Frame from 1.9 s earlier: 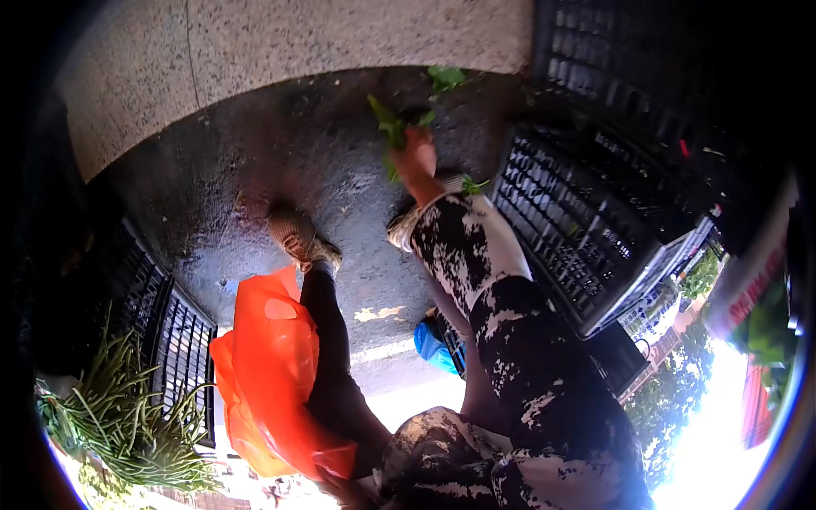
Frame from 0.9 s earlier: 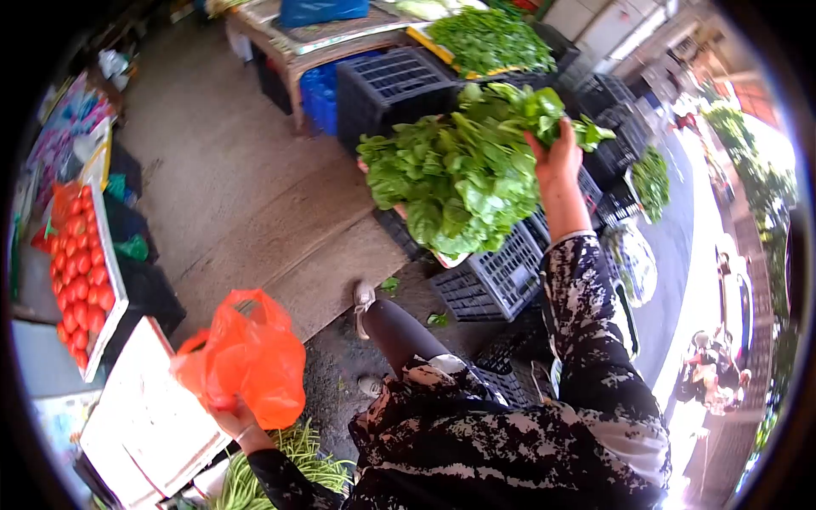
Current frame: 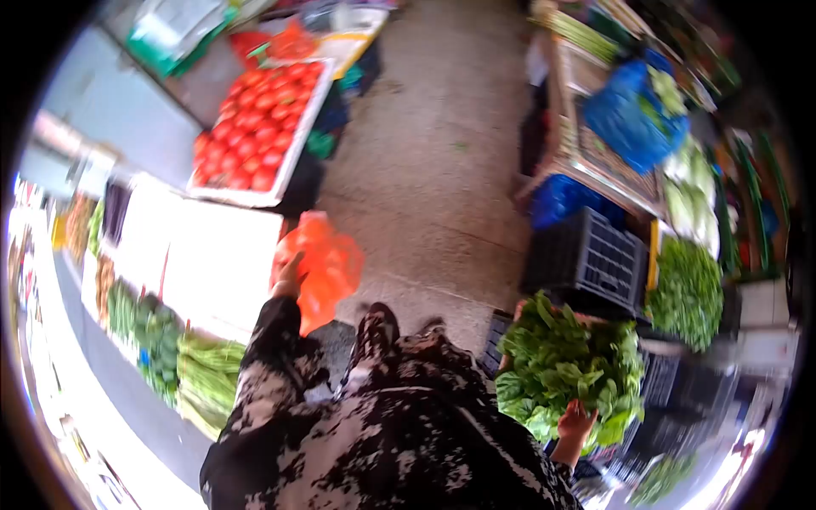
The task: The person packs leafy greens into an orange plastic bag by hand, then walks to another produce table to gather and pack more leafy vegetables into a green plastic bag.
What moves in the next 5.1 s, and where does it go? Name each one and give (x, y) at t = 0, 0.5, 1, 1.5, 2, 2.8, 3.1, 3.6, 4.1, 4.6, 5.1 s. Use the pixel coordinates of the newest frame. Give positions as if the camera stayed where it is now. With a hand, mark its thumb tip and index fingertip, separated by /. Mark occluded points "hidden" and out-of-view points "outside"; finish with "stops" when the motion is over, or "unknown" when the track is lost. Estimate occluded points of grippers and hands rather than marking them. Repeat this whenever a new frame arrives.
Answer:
orange plastic bag: (319, 268) (333, 262) (318, 230) (295, 228) (289, 234) (306, 238) (307, 234) (301, 239) (299, 251) stops
green plastic bag: (320, 144) (320, 144) (320, 144) (320, 144) (320, 144) (322, 142) (347, 142) (431, 164) (393, 189) (352, 163) (351, 141)
left hand: (301, 253)/(294, 252) (306, 253)/(300, 251) (281, 214)/(275, 218) (303, 239)/(293, 224) (309, 230)/(296, 222) (307, 220)/(292, 222) (307, 220)/(297, 223) (310, 233)/(309, 231) (375, 182)/(391, 193) (308, 152)/(325, 150) (260, 133)/(277, 130)
right hand: (599, 409)/(581, 397) (596, 421)/(567, 408) (588, 416)/(563, 409) (585, 377)/(567, 383) (565, 382)/(558, 391) (308, 160)/(308, 159) (378, 153)/(385, 152) (454, 166)/(459, 165) (348, 246)/(352, 230) (422, 162)/(434, 178) (442, 131)/(446, 132)

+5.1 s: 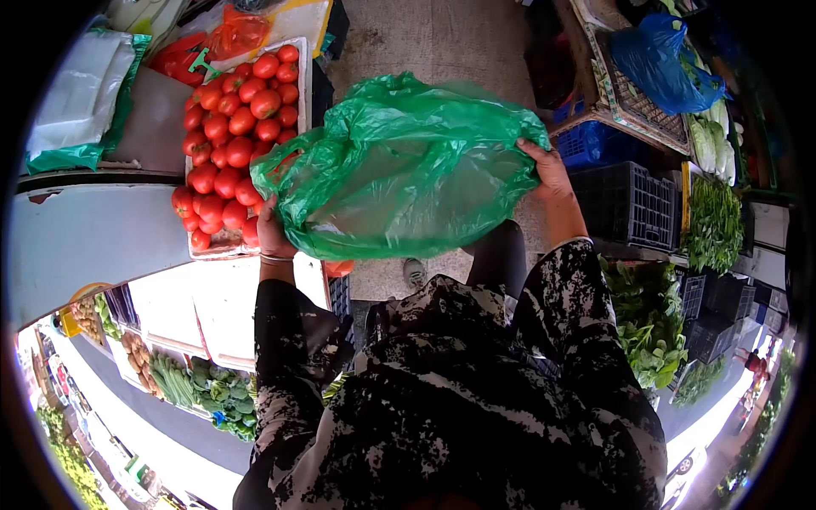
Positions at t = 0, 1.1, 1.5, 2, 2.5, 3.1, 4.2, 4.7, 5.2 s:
green plastic bag: (402, 168) (526, 174) (594, 121) (596, 60) outside hidden (684, 71) (682, 58) (676, 52)
blue plastic bag: (663, 66) (663, 66) (663, 66) (663, 66) (662, 67) (676, 80) (712, 113) (640, 113) (637, 108)
large heap of loose green leaves: hidden (688, 70) (688, 70) (688, 70) (690, 65) (704, 71) (734, 105) hidden hidden
left hand: (273, 196)/(290, 179) (422, 150)/(428, 150) (446, 62)/(450, 72) (524, 10)/(524, 20) outside unknown
right hand: (520, 142)/(516, 134) (583, 193)/(584, 199) (659, 163)/(648, 165) (655, 63)/(667, 77) (698, 67)/(719, 79) (730, 95)/(728, 90) unknown

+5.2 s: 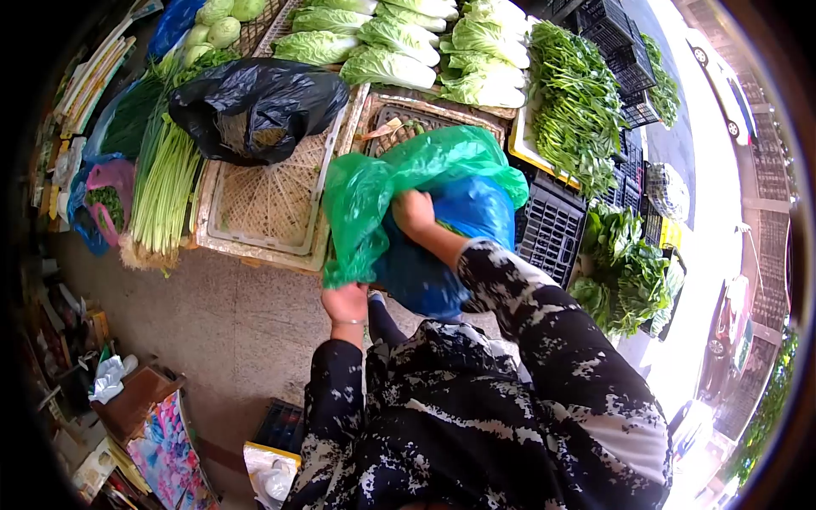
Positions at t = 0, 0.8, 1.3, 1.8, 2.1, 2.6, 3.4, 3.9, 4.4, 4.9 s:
green plastic bag: (389, 178) (335, 182) (433, 138) (463, 190) (455, 167) (453, 159) (459, 197) (486, 209) (458, 195) (474, 194)
blue plastic bag: (449, 242) (422, 220) (392, 198) (395, 225) (403, 220) (429, 232) (423, 242) (420, 228) (408, 231) (403, 233)
left hand: (331, 271)/(338, 258) (418, 265)/(364, 246) (351, 234)/(333, 238) (362, 257)/(346, 255) (374, 262)/(360, 257) (307, 264)/(315, 282) (296, 232)/(299, 241) (325, 264)/(323, 265) (333, 283)/(319, 270) (371, 288)/(365, 274)
right hand: (393, 198)/(389, 193) (494, 174)/(503, 169) (519, 181)/(519, 180) (530, 229)/(520, 240) (515, 190)/(515, 189) (583, 224)/(577, 217) (599, 226)/(593, 223) (525, 302)/(517, 313) (478, 284)/(456, 296) (465, 274)/(459, 286)

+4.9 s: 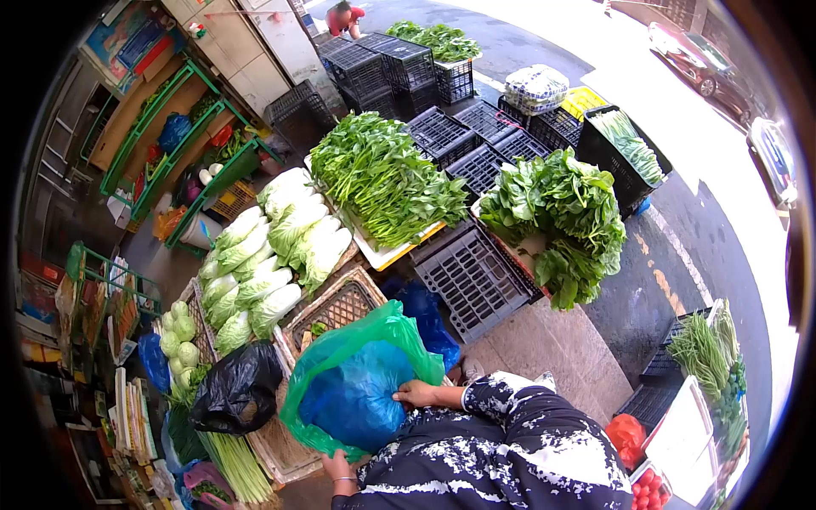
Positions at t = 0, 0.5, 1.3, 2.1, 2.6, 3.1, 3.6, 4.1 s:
green plastic bag: (357, 344) (348, 354) (347, 356) (327, 356) stops
blue plastic bag: (357, 398) (357, 400) (359, 404) (334, 378) (330, 392) (326, 406) (302, 410) (317, 405)
left hand: (341, 451)/(334, 446) (325, 450)/(322, 444) (362, 440)/(381, 440) (328, 427)/(323, 431) (329, 436)/(325, 439) (299, 445)/(306, 449) (274, 439)/(285, 448) (303, 429)/(311, 437)
right hand: (391, 397)/(402, 404) (381, 356)/(389, 364) (394, 355)/(403, 366) (382, 316)/(385, 314) (374, 342)/(376, 337) (354, 369)/(354, 371) (300, 365)/(309, 367) (323, 369)/(328, 353)

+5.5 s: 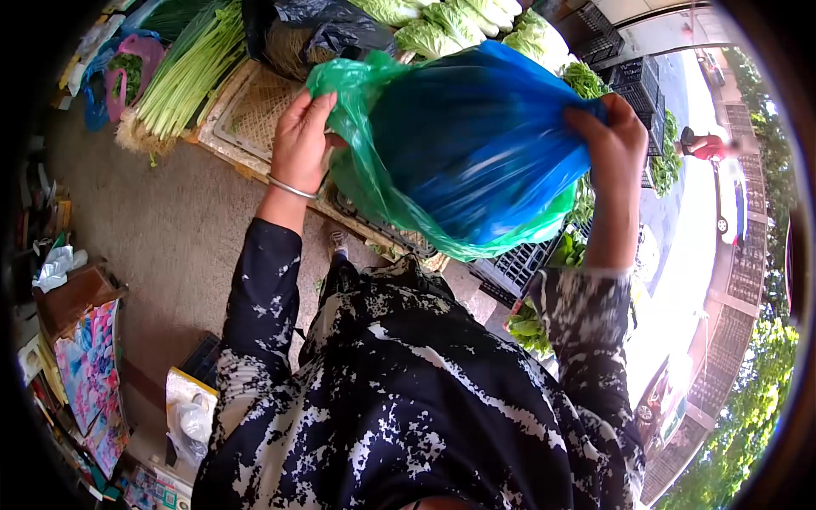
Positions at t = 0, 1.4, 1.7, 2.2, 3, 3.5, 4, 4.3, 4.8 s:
green plastic bag: (376, 178) (361, 190) (363, 180) (340, 184) (468, 249) (514, 240) (460, 222) (436, 218) (401, 222)
blue plastic bag: (485, 143) (455, 208) (455, 212) (432, 223) (388, 235) (397, 219) (374, 243) (375, 259) (376, 276)
large heap of loose green leaves: hidden (472, 124) (503, 128) (504, 143) (505, 169) (548, 187) (496, 211) (492, 237) (463, 247)
left hand: (328, 93)/(342, 88) (331, 218)/(341, 217) (358, 243)/(340, 229) (306, 250)/(302, 243) (251, 239)/(259, 237) (224, 236)/(229, 223) (255, 263)/(257, 250) (264, 265)/(270, 251) (280, 247)/(282, 244)
right hand: (580, 112)/(586, 104) (383, 292)/(380, 274) (365, 291)/(367, 271) (538, 204)/(524, 214) (564, 209)/(554, 206) (632, 231)/(627, 223) (564, 268)/(559, 264) (573, 236)/(568, 233) (481, 125)/(504, 128)

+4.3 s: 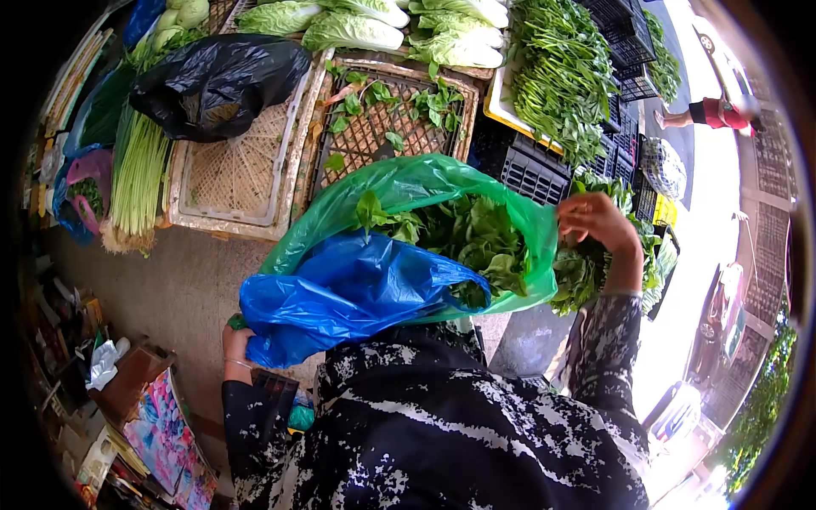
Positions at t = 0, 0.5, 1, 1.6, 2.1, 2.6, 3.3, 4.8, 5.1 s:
green plastic bag: (414, 217) (384, 224) (377, 235) (385, 251) (385, 222) stops
large heap of loose green leaves: (465, 236) (450, 253) (450, 263) (467, 268) (446, 232) stops
handful of green leaves: (436, 106) (436, 106) (407, 95) (381, 98) (360, 96) (370, 88) (420, 81) (446, 108) (492, 179)
a few green leaves: (334, 162) (334, 162) (334, 162) (334, 162) (334, 162) (346, 143) (334, 64) (374, 132) (404, 215)
left hand: (253, 332)/(253, 318) (260, 312)/(263, 305) (274, 304)/(275, 294) (273, 310)/(278, 289) (317, 168)/(315, 149) (340, 151)/(340, 141) (345, 73)/(342, 74) (371, 137)/(366, 130) (395, 232)/(390, 227)
right hand: (561, 214)/(556, 209) (431, 95)/(462, 87) (390, 101)/(417, 93) (387, 90)/(395, 79) (360, 99)/(364, 88) (365, 90)/(373, 88) (424, 84)/(435, 78) (447, 109)/(449, 101) (472, 177)/(469, 163)

